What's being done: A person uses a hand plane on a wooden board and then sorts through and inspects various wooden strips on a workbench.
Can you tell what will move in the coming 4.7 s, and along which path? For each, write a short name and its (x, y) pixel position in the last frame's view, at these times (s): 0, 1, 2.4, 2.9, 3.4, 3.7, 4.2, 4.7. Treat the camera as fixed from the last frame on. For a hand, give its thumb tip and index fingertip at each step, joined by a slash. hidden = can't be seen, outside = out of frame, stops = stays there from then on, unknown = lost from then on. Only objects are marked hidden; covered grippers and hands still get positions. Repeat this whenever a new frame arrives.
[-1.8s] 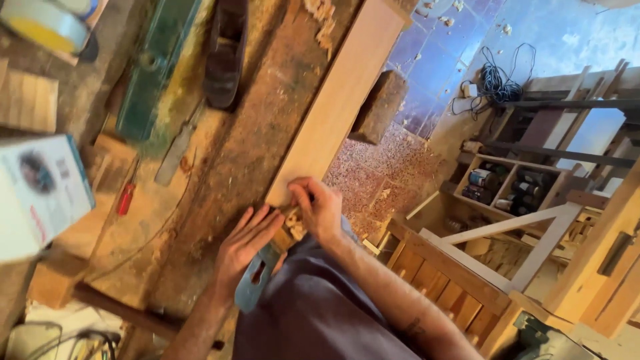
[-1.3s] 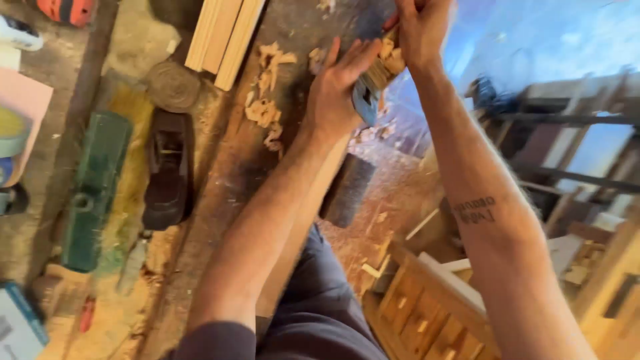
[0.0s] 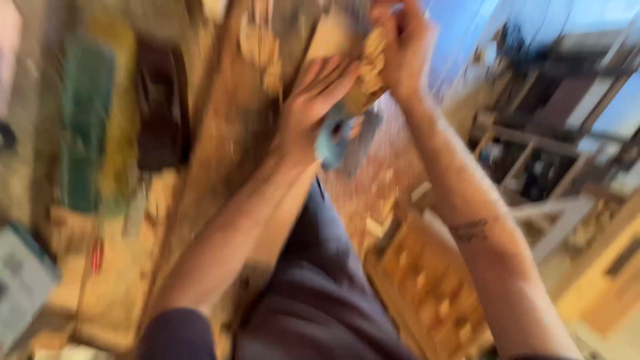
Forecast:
wooden hand plane with metal blade: (358, 100) outside (278, 263) (262, 287) (331, 119) outside outside outside
left hand: (349, 136)/(353, 88) outside (282, 284)/(274, 241) (279, 279)/(276, 246) (332, 148)/(328, 79) outside/(235, 358) outside outside
right hand: (383, 29)/(369, 42) (401, 289)/(411, 293) (315, 185)/(305, 200) (301, 215)/(298, 228) (386, 17)/(363, 47) (260, 296)/(256, 311) outside/(245, 318) (243, 322)/(233, 305)

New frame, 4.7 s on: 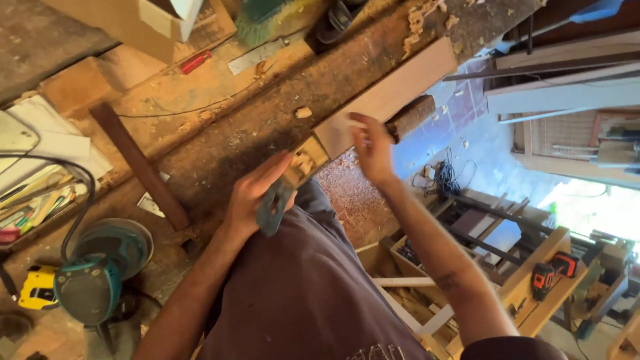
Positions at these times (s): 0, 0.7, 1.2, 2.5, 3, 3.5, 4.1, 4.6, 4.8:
wooden hand plane with metal blade: (292, 178) (434, 51) (421, 107) (426, 40) (395, 55) (275, 221) (266, 241) (260, 175) (256, 169)
clump of curly wood shavings: (418, 22) (418, 22) (418, 22) (418, 22) (418, 22) (418, 22) (418, 22) (430, 16) (448, 7)
left hand: (296, 193)/(291, 156) (464, 30)/(466, 3) (440, 105)/(457, 65) (458, 48)/(456, 17) (395, 52)/(419, 52) (315, 211)/(272, 196) (305, 247)/(265, 236) (290, 173)/(286, 166) (303, 156)/(275, 165)
right hand: (352, 129)/(351, 113) (462, 13)/(449, 20) (436, 98)/(439, 91) (427, 81)/(441, 70) (435, 79)/(456, 67) (384, 75)/(395, 57) (465, 123)/(485, 118) (453, 22)/(467, 0) outside

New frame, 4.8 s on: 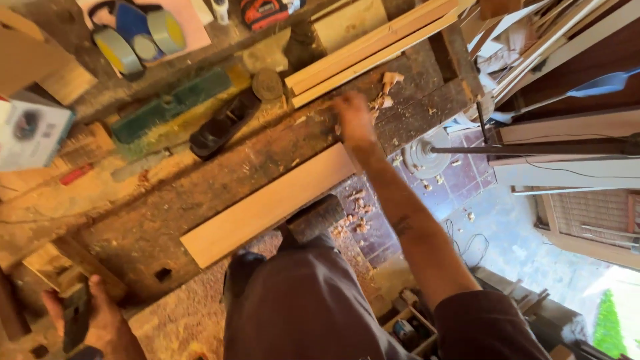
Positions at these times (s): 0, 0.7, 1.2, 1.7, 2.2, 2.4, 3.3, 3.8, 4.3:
smooth pinkish wooden board: (270, 203) (270, 203) (289, 193) (289, 206) (272, 208) (271, 213) (329, 196) (436, 132) (424, 125)
left hand: (95, 283)/(46, 298) (212, 270)/(172, 264) (236, 260)/(203, 224) (232, 299)/(212, 266) (171, 350)/(172, 304) (196, 315)/(189, 278) (261, 310)/(215, 263) (278, 261)/(260, 223) (334, 206)/(335, 171)
right hand: (339, 109)/(339, 102) (392, 110)/(393, 92) (375, 158)/(386, 157) (319, 212)/(297, 207) (263, 223)/(251, 213) (258, 238)/(249, 216) (337, 246)/(289, 218) (484, 143)/(440, 111) (466, 103)/(424, 108)

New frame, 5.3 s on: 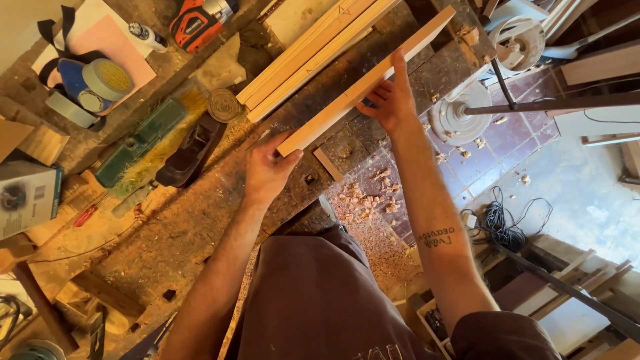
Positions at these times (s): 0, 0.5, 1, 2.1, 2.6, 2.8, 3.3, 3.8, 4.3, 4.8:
smooth pinkish wooden board: (366, 83) (368, 85) (362, 88) (345, 91) (345, 91) (345, 91) (345, 91) (337, 102) (291, 198) (251, 274)
pale wooden board with pencil mark: (322, 58) (322, 58) (322, 58) (326, 54) (328, 55) (336, 62) (349, 80) (341, 86) (302, 163) (252, 238)
left hand: (302, 152)/(291, 133) (296, 150)/(296, 134) (292, 156)/(288, 140) (255, 112)/(241, 108) (253, 124)/(245, 112) (245, 130)/(237, 119) (274, 149)/(261, 135) (280, 155)/(266, 136) (240, 260)/(204, 218) (190, 355)/(178, 290)
right hand: (398, 51)/(369, 77) (394, 77)/(386, 89) (425, 65)/(438, 61) outside outside outside (435, 6)/(431, 2) (339, 102)/(336, 58) (333, 160)/(315, 131) (230, 277)/(201, 289)

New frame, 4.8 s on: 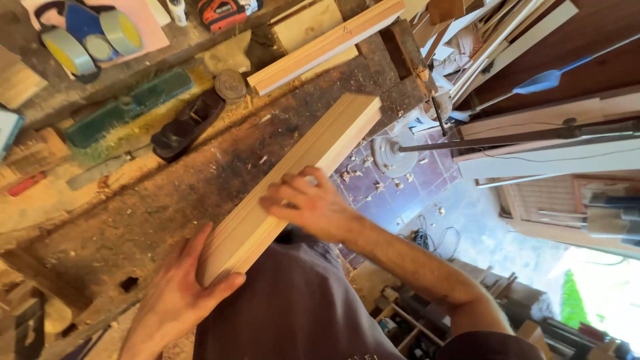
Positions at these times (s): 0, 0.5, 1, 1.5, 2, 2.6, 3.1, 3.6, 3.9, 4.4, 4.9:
smooth pinkish wooden board: (305, 195) (288, 198) (316, 174) (303, 174) (313, 178) (314, 182) (316, 180) (336, 163) (366, 123) (380, 74) (396, 59)
pale wooden board with pencil mark: (290, 178) (277, 186) (304, 161) (293, 165) (302, 170) (303, 175) (306, 173) (328, 156) (359, 116) (374, 67) (391, 51)
left hand: (240, 273)/(211, 224) (247, 257)/(235, 214) (291, 246)/(268, 203) (276, 245)/(262, 222) (280, 243)/(260, 231) (291, 238)/(268, 227) (301, 246)/(277, 229) (303, 221)/(281, 176) (325, 178)/(313, 150) (355, 102)/(347, 85) (374, 81)/(362, 63)
right hand: (286, 196)/(264, 200) (265, 203)/(253, 191) (306, 170)/(302, 156) (291, 161)/(287, 155) (306, 164)/(295, 162) (310, 166)/(294, 168) (313, 167)/(300, 166) (327, 157)/(318, 164) (354, 127)/(343, 139) (362, 145)/(369, 134) (369, 152)/(371, 144)

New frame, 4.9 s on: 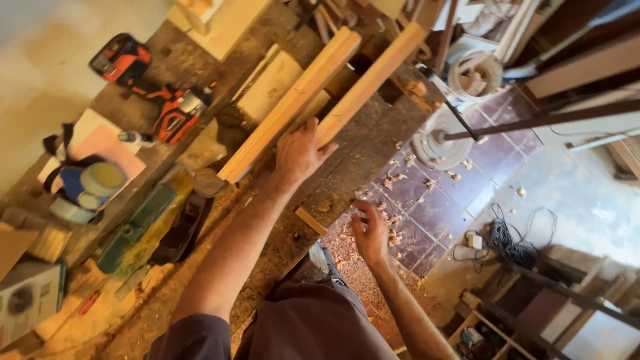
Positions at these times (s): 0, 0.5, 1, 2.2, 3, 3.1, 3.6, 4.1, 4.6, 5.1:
smooth pinkish wooden board: (368, 92) (354, 100) stops
pale wooden board with pencil mark: (361, 85) (347, 94) stops
tan wooden board with pencil mark: (295, 108) (304, 100) (311, 99) (305, 117) (252, 298) (243, 306) (217, 328) (240, 321) (303, 316) (380, 252)
left hand: (331, 146)/(314, 131) (266, 155)/(258, 142) (256, 160)/(254, 149) (222, 215)/(206, 209) outside outside outside outside outside outside
right hand: (354, 216)/(354, 206) (366, 226)/(366, 217) (355, 241)/(353, 233) (349, 255)/(344, 249) outside outside outside outside outside outside

